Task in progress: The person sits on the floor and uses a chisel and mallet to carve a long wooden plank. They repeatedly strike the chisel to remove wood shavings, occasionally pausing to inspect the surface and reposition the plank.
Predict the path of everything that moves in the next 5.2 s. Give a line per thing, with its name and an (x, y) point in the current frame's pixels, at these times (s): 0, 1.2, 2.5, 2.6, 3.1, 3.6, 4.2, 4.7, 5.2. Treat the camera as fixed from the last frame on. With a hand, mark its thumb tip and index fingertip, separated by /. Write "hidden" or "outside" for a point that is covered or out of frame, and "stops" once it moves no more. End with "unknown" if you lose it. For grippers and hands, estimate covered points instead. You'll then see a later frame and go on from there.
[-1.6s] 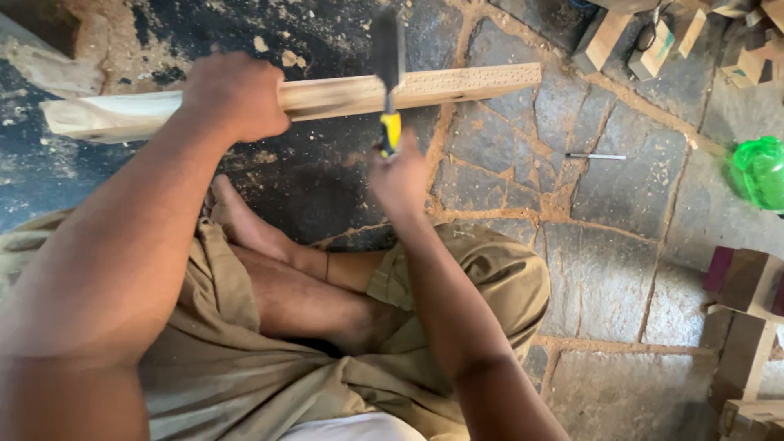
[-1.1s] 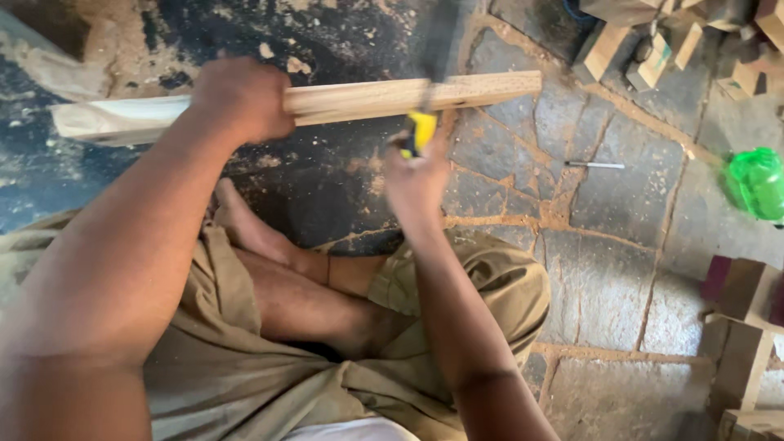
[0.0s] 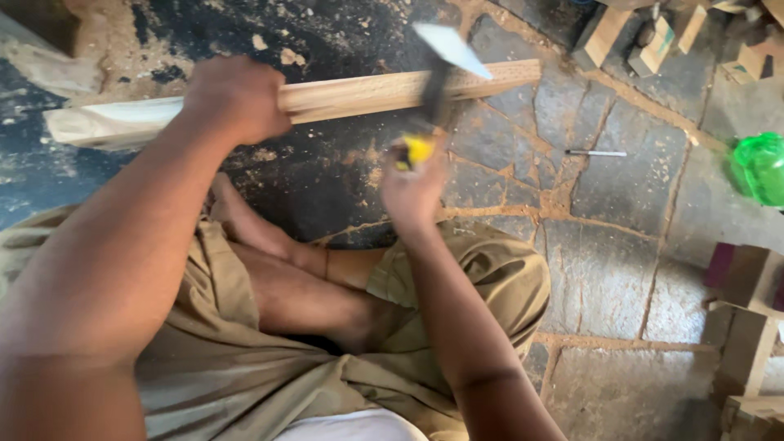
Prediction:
long pale wooden plank: (304, 102) (317, 99) (318, 99) (334, 104) (353, 96) stops
wide chisel with yellow and black handle: (434, 103) (507, 106) (490, 99) (518, 128) (390, 94) (403, 86) (514, 105) (506, 115) (438, 93)
left hand: (273, 119)/(268, 101) (285, 116)/(280, 98) (251, 120)/(245, 101) (266, 124)/(261, 109) (290, 122)/(286, 104) (293, 125)/(287, 102) (288, 125)/(286, 106) stops
right hand: (394, 143)/(408, 133) (422, 136)/(438, 136) (417, 147)/(431, 143) (431, 140)/(447, 138) (381, 143)/(389, 137) (388, 153)/(397, 145) (432, 131)/(447, 132) (428, 132)/(444, 132) (405, 130)/(418, 123)

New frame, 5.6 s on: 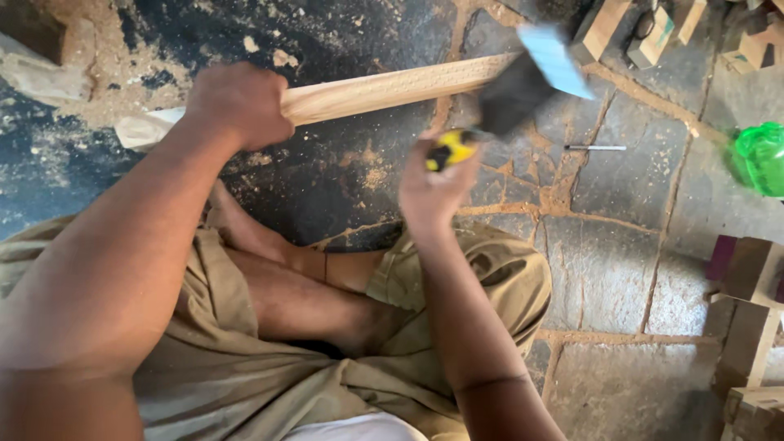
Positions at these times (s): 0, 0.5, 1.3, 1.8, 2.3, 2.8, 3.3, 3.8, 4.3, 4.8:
long pale wooden plank: (342, 98) (343, 102) (350, 100) (348, 96) (353, 97) (353, 91) (352, 98) (356, 96) stops
wide chisel with yellow and black handle: (496, 120) (431, 98) (519, 127) (448, 90) (380, 105) (409, 89) (442, 76) (510, 91) (511, 125) (478, 117)
left hand: (283, 127)/(275, 106) (282, 131)/(277, 109) (288, 130)/(279, 107) (283, 126)/(278, 105) (272, 130)/(263, 108) (273, 132)/(258, 109) (272, 129)/(264, 107) stops
right hand: (422, 142)/(438, 139) (402, 140)/(416, 130) (432, 135)/(454, 133) (414, 130)/(428, 121) (376, 161)/(394, 152) (394, 157)/(407, 143) (405, 147)/(418, 133) (428, 136)/(448, 133) (411, 138)/(430, 139) (404, 135)/(421, 133)

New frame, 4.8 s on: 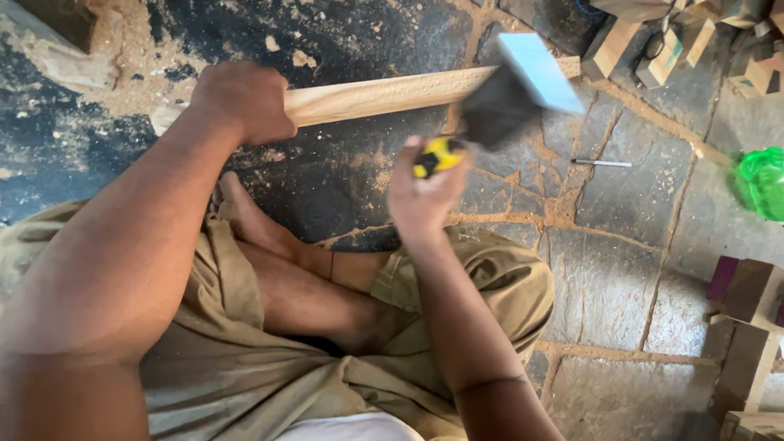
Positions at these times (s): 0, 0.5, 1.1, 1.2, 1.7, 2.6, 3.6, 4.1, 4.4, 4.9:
long pale wooden plank: (365, 97) (362, 98) (356, 101) (360, 98) (364, 102) (368, 100) (366, 97) (374, 98) (386, 100) (405, 95)
wide chisel with yellow and black handle: (483, 126) (412, 96) (400, 82) (491, 95) (478, 118) (468, 121) (376, 106) (399, 90) (530, 141) (434, 117)
left hand: (283, 128)/(273, 110) (278, 131)/(270, 111) (279, 132)/(266, 108) (277, 132)/(267, 110) (279, 132)/(272, 115) (282, 131)/(272, 117) (279, 128)/(271, 110) (284, 137)/(264, 120) (219, 143)/(219, 112) (269, 153)/(262, 114)
right hand: (410, 140)/(426, 139) (387, 139)/(404, 134) (384, 148)/(402, 140) (412, 145)/(431, 141) (399, 144)/(418, 142) (393, 142)/(412, 138) (373, 165)/(391, 152) (388, 155)/(403, 139) (447, 161)/(462, 153) (392, 156)/(403, 150)

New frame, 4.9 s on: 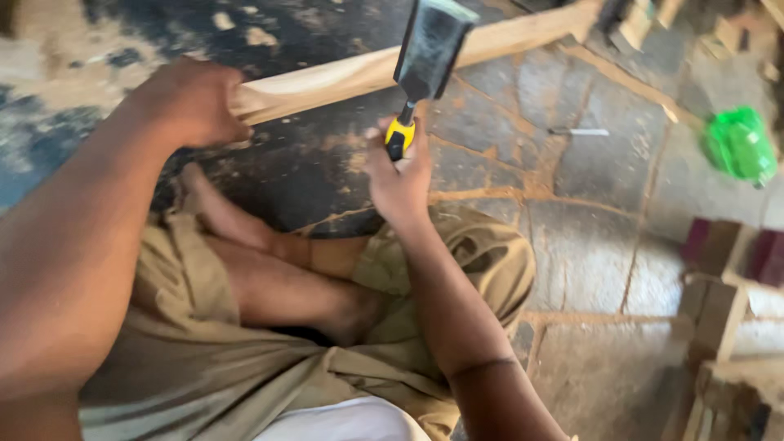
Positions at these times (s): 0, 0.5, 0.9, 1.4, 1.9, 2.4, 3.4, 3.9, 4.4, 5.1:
long pale wooden plank: (386, 70) (403, 69) (396, 66) (402, 64) (401, 60) (405, 63) stops
wide chisel with yellow and black handle: (416, 92) (335, 82) (405, 104) (319, 77) (280, 92) (273, 79) (406, 84) (391, 91) (394, 88) (343, 66)
left hand: (243, 134)/(233, 92) (261, 130)/(261, 95) (266, 124)/(264, 93) (262, 124)/(259, 96) (261, 123)/(258, 91) (260, 125)/(259, 93) (263, 121)/(258, 90) (262, 124)/(257, 94) (259, 125)/(252, 92) (257, 126)/(251, 95)
right hand: (373, 135)/(385, 129) (317, 138)/(331, 132) (321, 142)/(342, 136) (301, 135)/(316, 126) (297, 148)/(305, 139) (288, 140)/(304, 128) (342, 130)/(359, 124) (325, 130)/(342, 127) (335, 136)/(360, 122) (316, 145)/(326, 142)

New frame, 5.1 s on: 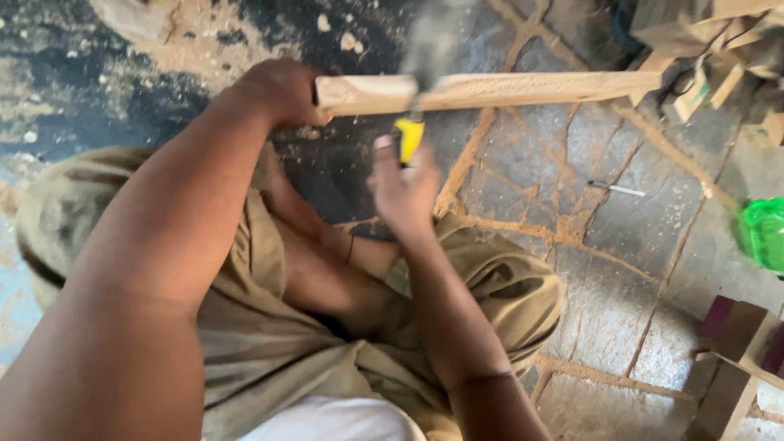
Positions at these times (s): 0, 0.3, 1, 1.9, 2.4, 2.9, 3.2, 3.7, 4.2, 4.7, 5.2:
wide chisel with yellow and black handle: (420, 83) (381, 107) (480, 118) (495, 123) (458, 110) (401, 86) (519, 111) (498, 120) (456, 100) (426, 103) (440, 85)
right hand: (378, 150)/(387, 150) (381, 149)/(393, 146) (407, 148)/(412, 148) (418, 145)/(424, 144) (403, 133)/(407, 133) (392, 136)/(403, 131) (436, 138)/(443, 139) (424, 137)/(430, 133) (422, 141)/(432, 138) (404, 151)/(417, 147) (415, 135)/(421, 133)

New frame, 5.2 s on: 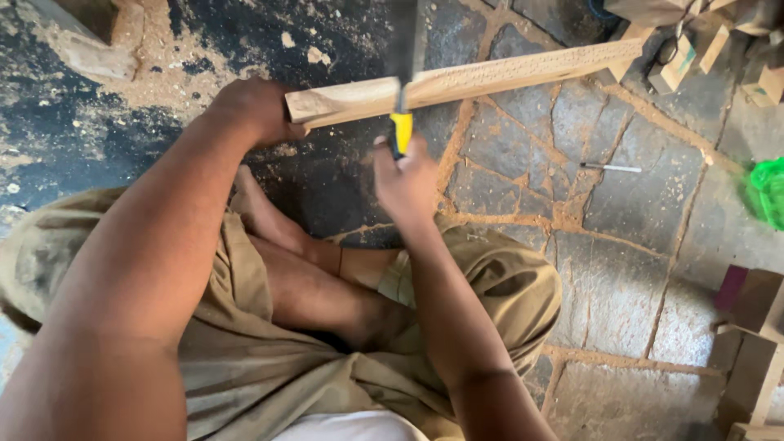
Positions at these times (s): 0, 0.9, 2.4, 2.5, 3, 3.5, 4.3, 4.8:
wide chisel with yellow and black handle: (403, 82) (406, 83) (475, 110) (399, 98) (408, 92) (433, 80) (414, 84) (440, 80)
right hand: (386, 134)/(393, 131) (380, 141)/(387, 143) (414, 141)/(420, 140) (392, 148)/(398, 143) (387, 145)/(397, 138) (397, 140)/(403, 138) (392, 142)/(400, 133) (410, 140)/(413, 138)

